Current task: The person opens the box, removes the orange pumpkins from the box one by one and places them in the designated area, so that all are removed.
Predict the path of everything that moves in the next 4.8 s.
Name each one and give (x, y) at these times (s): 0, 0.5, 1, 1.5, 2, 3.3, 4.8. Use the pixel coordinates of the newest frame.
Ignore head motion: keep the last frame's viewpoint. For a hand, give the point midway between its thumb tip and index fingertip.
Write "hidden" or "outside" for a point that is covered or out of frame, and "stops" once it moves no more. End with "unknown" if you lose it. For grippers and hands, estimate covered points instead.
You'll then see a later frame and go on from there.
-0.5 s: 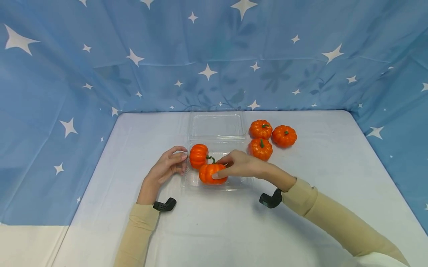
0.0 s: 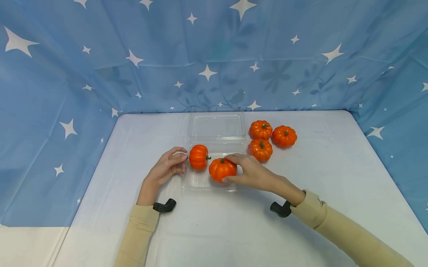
small orange pumpkin: (223, 170) (239, 160) (262, 156) (285, 155) (287, 157) (283, 155) (282, 155)
right hand: (227, 170) (245, 162) (270, 159) (292, 159) (294, 159) (291, 155) (221, 146)

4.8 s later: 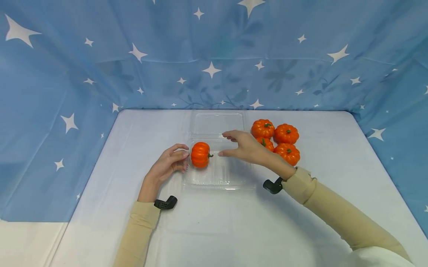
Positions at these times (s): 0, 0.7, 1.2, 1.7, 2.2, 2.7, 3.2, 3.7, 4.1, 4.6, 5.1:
small orange pumpkin: (201, 155) (200, 155) (198, 155) (199, 152) (198, 149) (201, 147) (214, 149) (232, 152) (250, 157) (268, 164) (270, 167)
right hand: (225, 144) (209, 153) (203, 155) (202, 149) (199, 146) (202, 147) (215, 149) (235, 152) (253, 157) (272, 163) (273, 169)

